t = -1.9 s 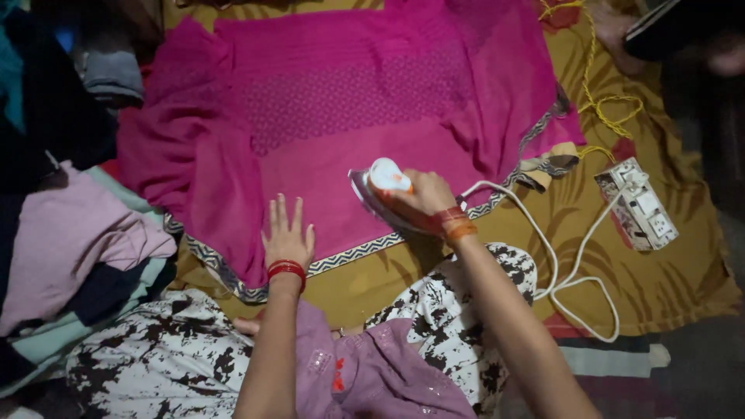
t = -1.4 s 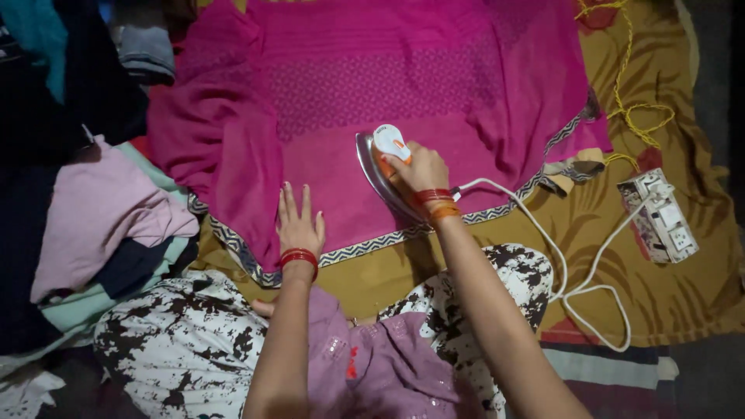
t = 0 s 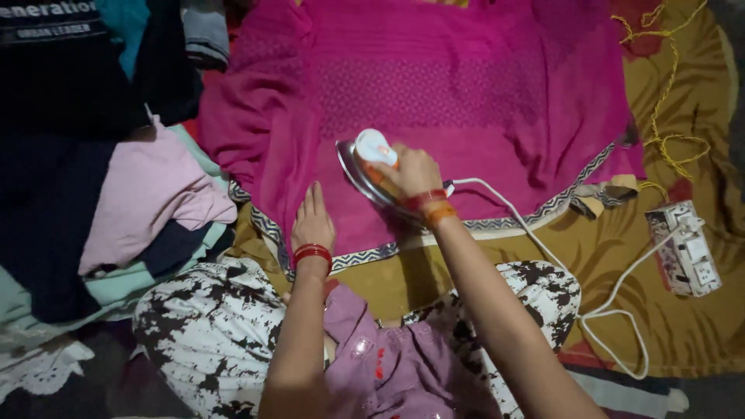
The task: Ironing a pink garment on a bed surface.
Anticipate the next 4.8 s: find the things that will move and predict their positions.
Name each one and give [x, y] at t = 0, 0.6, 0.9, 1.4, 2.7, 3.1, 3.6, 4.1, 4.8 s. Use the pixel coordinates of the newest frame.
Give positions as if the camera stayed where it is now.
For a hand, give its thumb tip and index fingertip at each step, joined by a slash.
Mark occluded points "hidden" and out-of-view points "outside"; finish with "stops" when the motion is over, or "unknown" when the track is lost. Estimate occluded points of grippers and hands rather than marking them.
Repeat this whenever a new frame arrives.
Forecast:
orange and white electric iron: [382, 173] [387, 215] [393, 182] [414, 180] [376, 163] [380, 129] [381, 115] [380, 106] [389, 74]
left hand: [325, 214]/[314, 183] [328, 211]/[316, 185] [327, 213]/[315, 186] [396, 192]/[383, 169] [379, 155]/[366, 107] [388, 108]/[375, 75] [386, 97]/[377, 64] [383, 95]/[380, 60] [393, 62]/[388, 27]
right hand: [370, 167]/[389, 156] [381, 218]/[392, 191] [376, 166]/[398, 161] [468, 184]/[465, 176] [461, 211]/[457, 212] [419, 210]/[423, 197] [413, 196]/[422, 169] [418, 163]/[430, 137] [421, 154]/[436, 129]

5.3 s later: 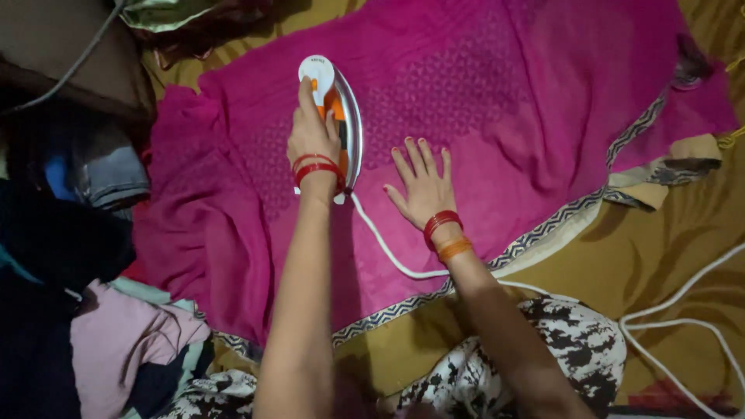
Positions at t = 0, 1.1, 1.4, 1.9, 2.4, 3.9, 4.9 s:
orange and white electric iron: [328, 129] [346, 134] [344, 99] [347, 129] [327, 123] [306, 100] [296, 111]
left hand: [328, 114]/[302, 78] [347, 116]/[319, 84] [341, 78]/[311, 43] [345, 107]/[313, 80] [326, 104]/[292, 80] [300, 222]/[266, 209] [314, 219]/[280, 206]
right hand: [385, 188]/[396, 149] [401, 182]/[400, 154] [403, 183]/[403, 153] [408, 183]/[407, 153] [410, 183]/[409, 154] [294, 71]/[303, 76] [269, 86]/[291, 77]

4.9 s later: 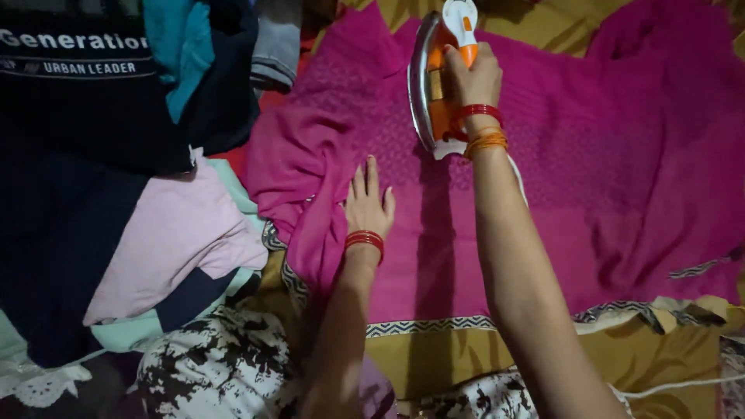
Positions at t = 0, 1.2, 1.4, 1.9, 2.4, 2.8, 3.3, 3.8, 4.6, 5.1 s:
orange and white electric iron: [445, 84] [428, 84] [429, 123] [436, 108] [447, 87] [474, 154] [493, 132] [522, 219] [538, 216] [492, 239]
left hand: [390, 188]/[369, 157] [395, 187]/[373, 155] [390, 188]/[372, 157] [397, 190]/[375, 159] [396, 179]/[376, 148] [445, 254]/[442, 216] [437, 287]/[428, 258] [428, 328]/[435, 298] [428, 338]/[423, 316] [377, 248]/[369, 215]
right hand: [448, 46]/[464, 52] [428, 43]/[450, 48] [429, 92]/[452, 99] [437, 75]/[456, 81] [451, 51]/[474, 44] [482, 135]/[499, 126] [496, 113]/[520, 93] [530, 212]/[548, 193] [548, 206]/[570, 192] [499, 236]/[521, 227]

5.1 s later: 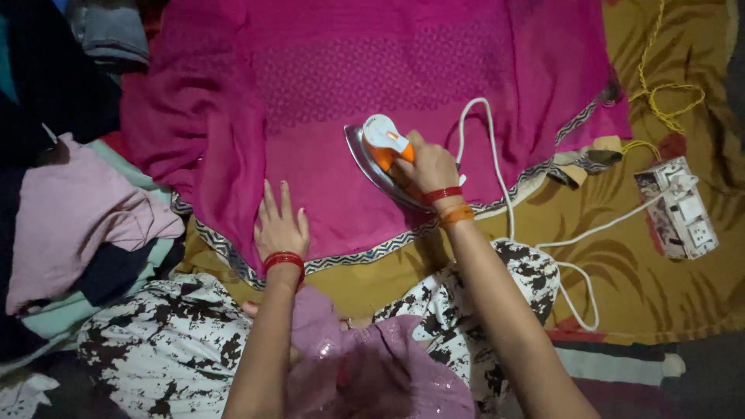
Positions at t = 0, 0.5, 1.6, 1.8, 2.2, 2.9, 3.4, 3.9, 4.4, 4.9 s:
orange and white electric iron: [393, 164] [363, 143] [328, 199] [327, 219] [310, 175] [306, 216] [320, 181] [335, 156] [364, 169] [386, 121]
left hand: [302, 211]/[282, 183] [302, 210]/[278, 180] [285, 232]/[257, 181] [269, 217]/[248, 175] [260, 220]/[248, 178] [237, 189]/[241, 174] [291, 200]/[270, 172] [311, 197]/[294, 167] [318, 197]/[295, 168] [321, 196]/[298, 167]
right hand: [397, 159]/[412, 144] [369, 137]/[378, 121] [341, 195]/[341, 176] [336, 219]/[337, 199] [317, 168]/[323, 153] [318, 212]/[316, 192] [330, 176]/[336, 160] [346, 153]/[355, 144] [371, 165]/[385, 154] [402, 117]/[410, 108]

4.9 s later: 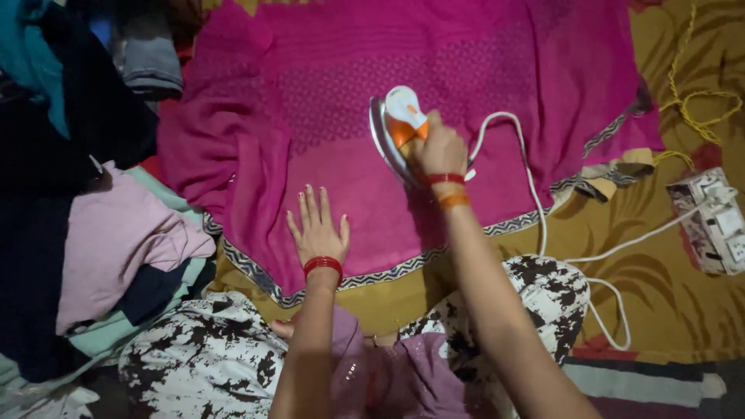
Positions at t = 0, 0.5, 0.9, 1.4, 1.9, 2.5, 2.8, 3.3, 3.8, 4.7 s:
orange and white electric iron: [407, 139] [440, 168] [453, 132] [455, 149] [457, 154] [439, 160] [417, 183] [477, 189] [459, 199] [505, 204]
left hand: [343, 216]/[319, 188] [341, 216]/[318, 187] [342, 217]/[318, 188] [340, 217]/[317, 188] [341, 217]/[318, 189] [341, 217]/[318, 189] [340, 217]/[317, 189] [340, 216]/[317, 188] [362, 233]/[346, 200] [354, 247]/[335, 217]
right hand: [423, 134]/[431, 125] [447, 163]/[461, 150] [462, 124]/[475, 114] [465, 142]/[472, 129] [468, 152]/[482, 139] [444, 159]/[447, 138] [417, 185]/[417, 167] [472, 208]/[466, 181] [461, 201]/[454, 192] [509, 204]/[504, 194]

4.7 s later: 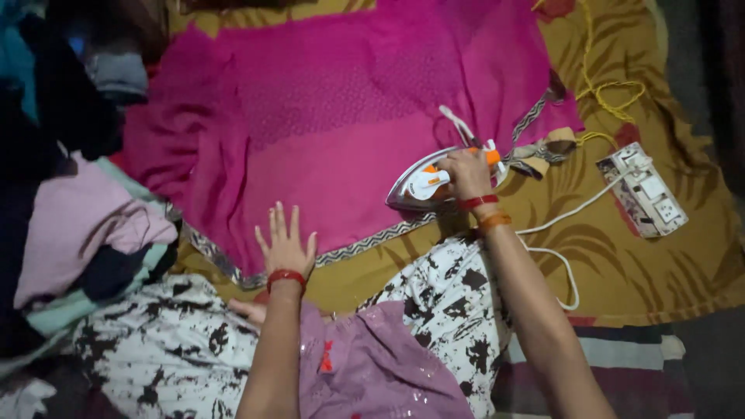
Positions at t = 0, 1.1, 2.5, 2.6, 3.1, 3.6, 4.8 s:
orange and white electric iron: [442, 179] [412, 183] [375, 182] [369, 177] [335, 144] [312, 166] [285, 172]
left hand: [311, 232]/[291, 205] [307, 231]/[281, 207] [300, 214]/[283, 186] [301, 215]/[283, 187] [298, 215]/[282, 187] [299, 215]/[278, 189] [279, 226]/[247, 193]
right hand: [446, 180]/[439, 170] [421, 178]/[417, 166] [368, 187]/[380, 169] [359, 180]/[373, 162] [323, 130]/[347, 122] [296, 158]/[324, 148] [268, 161]/[295, 154]

